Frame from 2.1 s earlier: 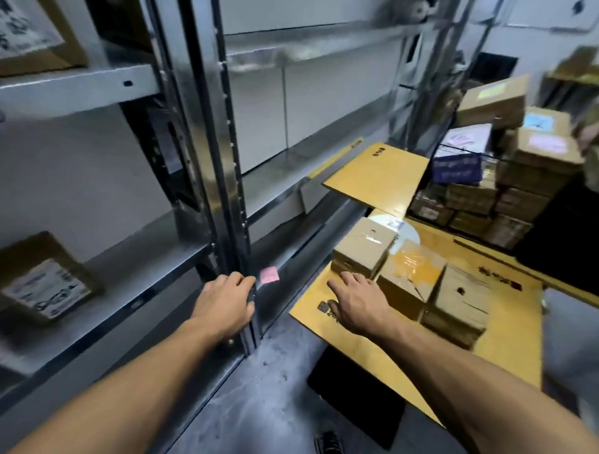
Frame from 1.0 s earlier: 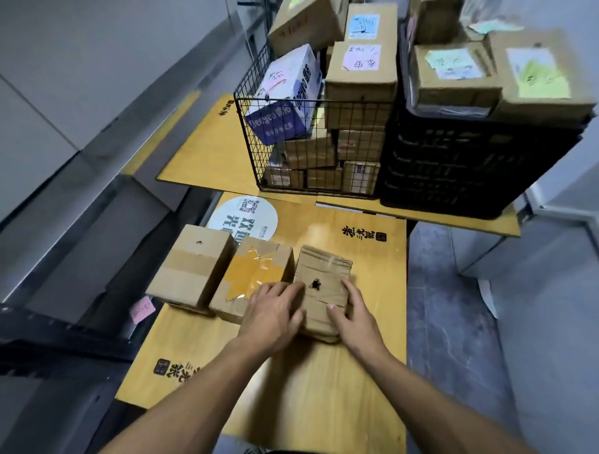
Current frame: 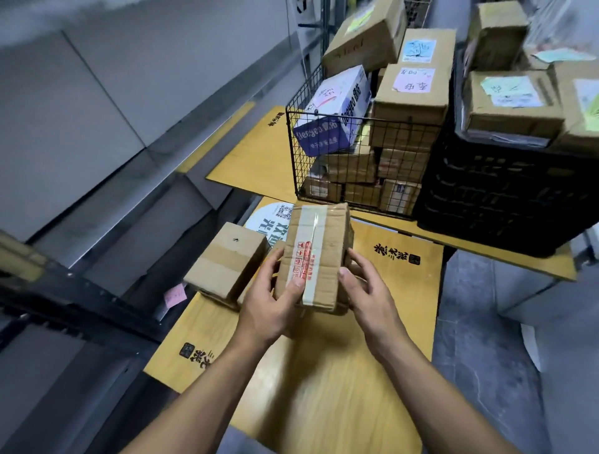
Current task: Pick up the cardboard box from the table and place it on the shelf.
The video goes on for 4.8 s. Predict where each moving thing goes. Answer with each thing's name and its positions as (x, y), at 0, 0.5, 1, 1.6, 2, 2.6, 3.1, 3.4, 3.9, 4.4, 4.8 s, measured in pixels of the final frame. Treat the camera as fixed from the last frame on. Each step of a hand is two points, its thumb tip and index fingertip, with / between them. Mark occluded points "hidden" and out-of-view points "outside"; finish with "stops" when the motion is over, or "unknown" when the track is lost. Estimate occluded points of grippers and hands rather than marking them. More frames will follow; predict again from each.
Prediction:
worn cardboard box with white tape and handwritten label: (315, 257) (221, 273) outside outside outside outside outside outside outside stops
left hand: (305, 279)/(287, 246) (174, 317)/(158, 284) outside outside outside outside outside outside outside outside outside
right hand: (337, 270)/(343, 248) (258, 284)/(260, 262) (12, 404)/outside outside outside outside outside outside outside outside (47, 418)/(77, 384)

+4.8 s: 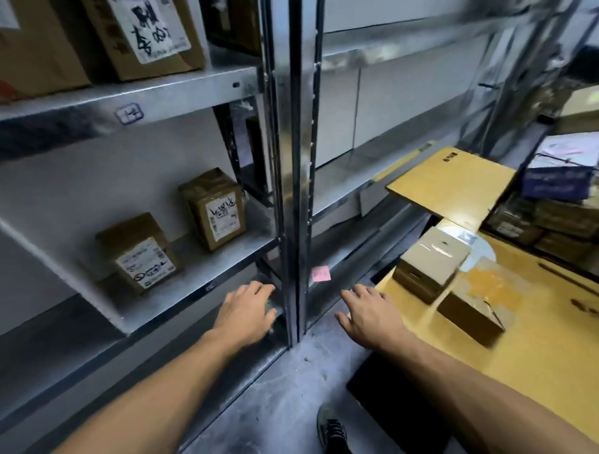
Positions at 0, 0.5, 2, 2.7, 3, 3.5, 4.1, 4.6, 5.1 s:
cardboard box with orange tape: (485, 300) (485, 300) (506, 323) (501, 292) (439, 311) outside outside outside outside
left hand: (275, 306)/(274, 283) (406, 298)/(405, 276) (502, 331)/(491, 305) (494, 309)/(466, 282) (443, 345)/(408, 306) outside outside outside outside
right hand: (336, 312)/(345, 299) (462, 329)/(471, 317) (527, 339)/(528, 326) (536, 322)/(537, 296) (488, 332)/(459, 303) outside/(312, 453) outside outside outside

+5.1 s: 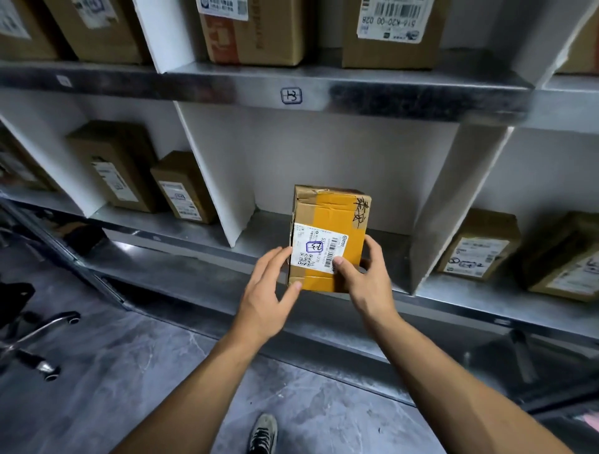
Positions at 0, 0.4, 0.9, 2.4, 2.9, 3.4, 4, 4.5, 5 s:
cardboard box with orange tape: (328, 240) (311, 214) (299, 206) (286, 206) stops
left hand: (297, 281)/(290, 247) (260, 248)/(260, 227) (248, 240)/(254, 224) (365, 322)/(377, 298) outside outside outside outside outside
right hand: (337, 257)/(357, 233) (310, 223)/(330, 207) (293, 212)/(312, 200) (434, 387)/(455, 393) outside unknown

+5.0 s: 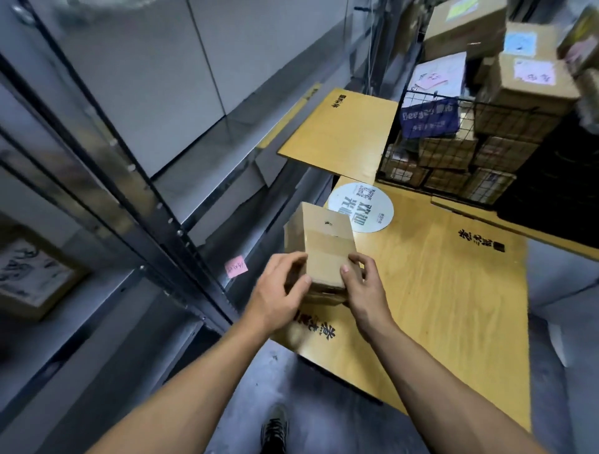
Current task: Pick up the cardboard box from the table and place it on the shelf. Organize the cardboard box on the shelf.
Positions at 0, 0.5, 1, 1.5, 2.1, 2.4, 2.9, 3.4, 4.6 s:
tan cardboard box with clear tape: (320, 251) (274, 307) (202, 407) outside hidden hidden outside outside hidden
left hand: (308, 277)/(307, 256) (268, 368)/(238, 331) outside outside unknown
right hand: (341, 265)/(345, 256) (325, 327)/(312, 304) (238, 413)/(236, 379) outside unknown

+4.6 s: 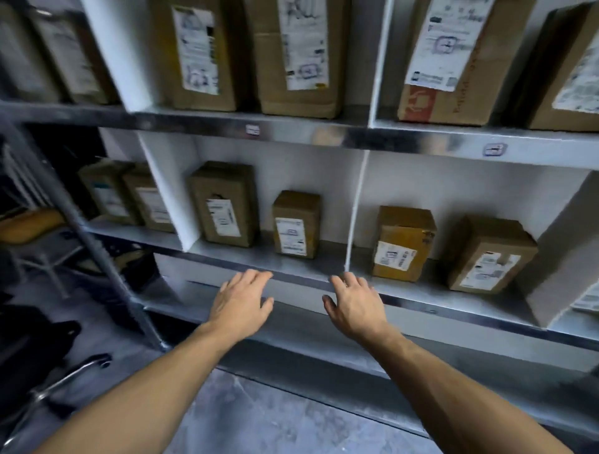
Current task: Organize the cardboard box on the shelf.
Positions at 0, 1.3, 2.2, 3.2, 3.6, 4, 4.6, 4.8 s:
cardboard box with blue-edged white label: (23, 58) (23, 58) (55, 61) (75, 62) stops
small cardboard box with split handwritten label: (77, 58) (77, 58) (78, 56) (101, 58) stops
left hand: (273, 294)/(271, 268) outside (37, 33)/outside (46, 35)/outside (45, 35)/outside (41, 36)/outside (74, 31)/outside (123, 10)/outside
right hand: (323, 294)/(331, 280) (33, 50)/(37, 23) (63, 46)/(64, 13) (88, 50)/(79, 14) (91, 56)/(83, 15) (70, 45)/(71, 14) (127, 36)/(134, 6) (172, 10)/outside

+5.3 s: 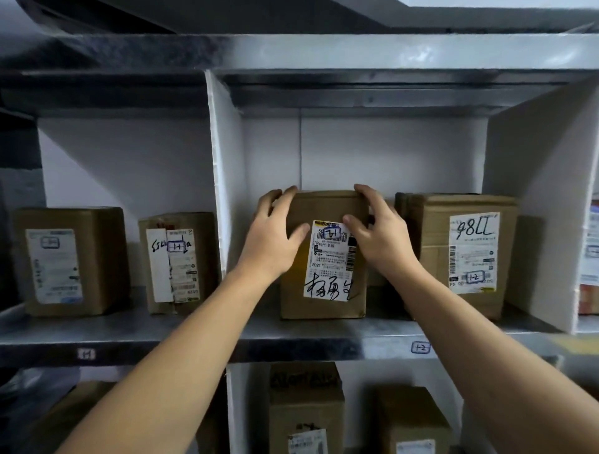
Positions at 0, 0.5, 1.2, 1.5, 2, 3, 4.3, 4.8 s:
large cardboard box with yellow tape and signed label: (324, 255) (310, 253) (304, 253) stops
cardboard box with large handwritten digits: (459, 255) (459, 255) (459, 255) (436, 256) (447, 254) (462, 253) stops
left hand: (308, 221)/(294, 185) (301, 217)/(283, 184) (450, 218)/(435, 174) (453, 224)/(441, 182) (458, 225)/(446, 185) (546, 260)/(526, 211) outside (592, 225)/(573, 194)
right hand: (347, 216)/(358, 184) (335, 213)/(345, 178) (490, 209)/(495, 179) (494, 221)/(495, 189) (494, 225)/(495, 191) outside outside outside

